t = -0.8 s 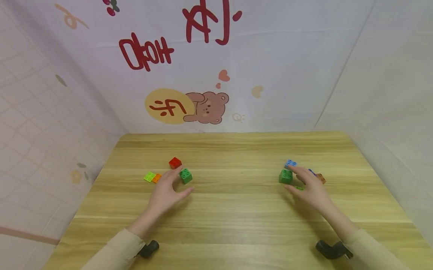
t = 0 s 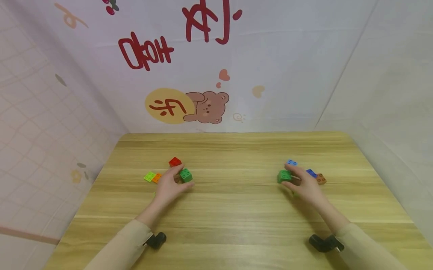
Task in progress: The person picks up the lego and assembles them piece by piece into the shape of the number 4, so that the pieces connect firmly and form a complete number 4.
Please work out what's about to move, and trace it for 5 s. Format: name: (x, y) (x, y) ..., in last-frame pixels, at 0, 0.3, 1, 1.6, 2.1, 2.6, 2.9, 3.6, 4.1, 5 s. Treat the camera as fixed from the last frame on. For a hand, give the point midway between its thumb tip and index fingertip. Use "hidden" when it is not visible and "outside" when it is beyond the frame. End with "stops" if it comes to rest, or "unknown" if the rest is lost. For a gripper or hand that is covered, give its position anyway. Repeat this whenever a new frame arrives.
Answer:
green square brick: (186, 176) (187, 175) (193, 177) (202, 179) (210, 180) (219, 177) (224, 174) (232, 174) stops
green square brick: (284, 177) (281, 177) (263, 180) (243, 182) (235, 181) (235, 182) stops
left hand: (188, 175) (189, 174) (194, 177) (203, 178) (211, 180) (220, 177) (226, 174) (233, 172) stops
right hand: (286, 175) (283, 177) (264, 180) (243, 182) (236, 181) stops

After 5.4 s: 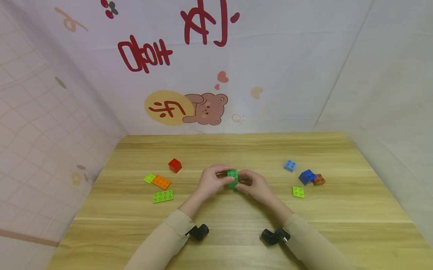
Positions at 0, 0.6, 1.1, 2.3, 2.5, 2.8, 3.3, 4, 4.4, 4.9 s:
left hand: (235, 174) (236, 174) (237, 174) (236, 175) (236, 175) (235, 175) (235, 175) (223, 176) (213, 181) (190, 185)

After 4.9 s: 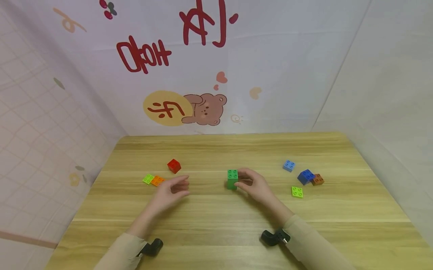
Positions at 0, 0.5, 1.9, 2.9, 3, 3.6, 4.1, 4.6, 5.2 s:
long lime green plate: (162, 197) (162, 197) (161, 197) (168, 193) (172, 193) (200, 189) (216, 181) (224, 173) (228, 172)
left hand: (189, 185) (172, 185) (164, 199) (171, 195) (175, 194) (205, 190) (220, 182) (229, 173) (233, 172)

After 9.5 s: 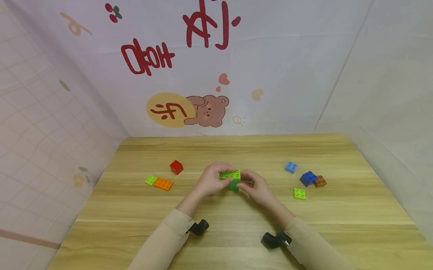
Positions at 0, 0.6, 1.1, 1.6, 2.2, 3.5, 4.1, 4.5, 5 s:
long orange plate: (163, 184) (163, 184) (163, 184) (163, 184) (163, 184) (164, 185) (163, 185) (169, 185) (185, 184)
left hand: (236, 176) (235, 174) (228, 175) (196, 177) (173, 177) (166, 186) (167, 186) (173, 186) (189, 186)

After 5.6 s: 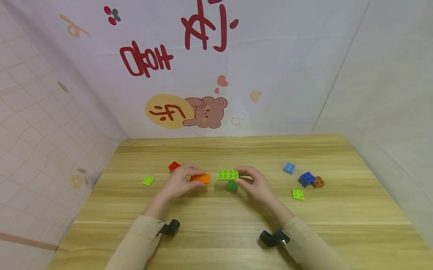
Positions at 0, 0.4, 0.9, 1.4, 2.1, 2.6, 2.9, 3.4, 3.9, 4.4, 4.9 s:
long orange plate: (201, 178) (209, 173) (217, 173) stops
left hand: (205, 180) (214, 174) (222, 174) (224, 174) (224, 174) (224, 174) (224, 174) (224, 175) (224, 174) (215, 171) (177, 171)

